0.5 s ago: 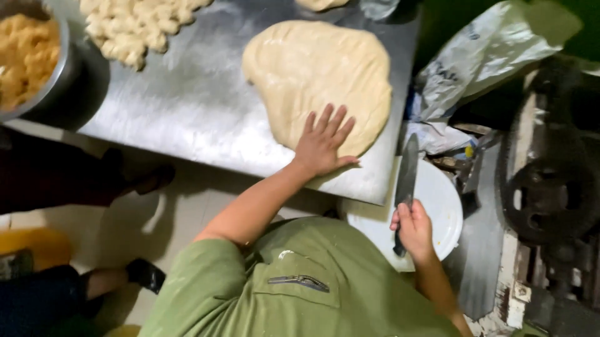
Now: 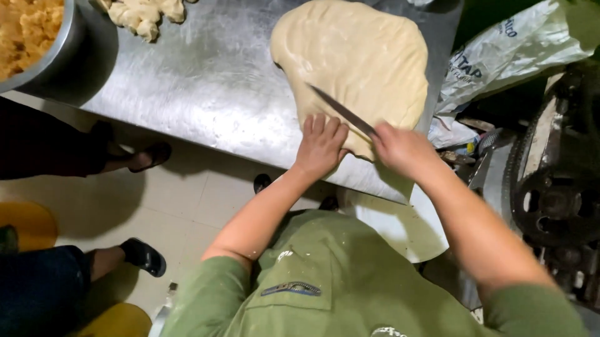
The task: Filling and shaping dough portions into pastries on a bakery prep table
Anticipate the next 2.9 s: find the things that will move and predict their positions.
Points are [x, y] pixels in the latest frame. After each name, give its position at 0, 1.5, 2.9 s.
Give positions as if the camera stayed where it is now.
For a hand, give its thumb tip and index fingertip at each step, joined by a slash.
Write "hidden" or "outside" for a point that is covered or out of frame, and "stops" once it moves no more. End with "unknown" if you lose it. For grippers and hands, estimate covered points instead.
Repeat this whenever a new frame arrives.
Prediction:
black-handled kitchen knife: [354, 119] [400, 197] [342, 139]
left hand: [351, 151]/[345, 124] outside [260, 82]/[253, 67]
right hand: [370, 139]/[379, 136] [401, 219]/[403, 220] [368, 171]/[367, 177]

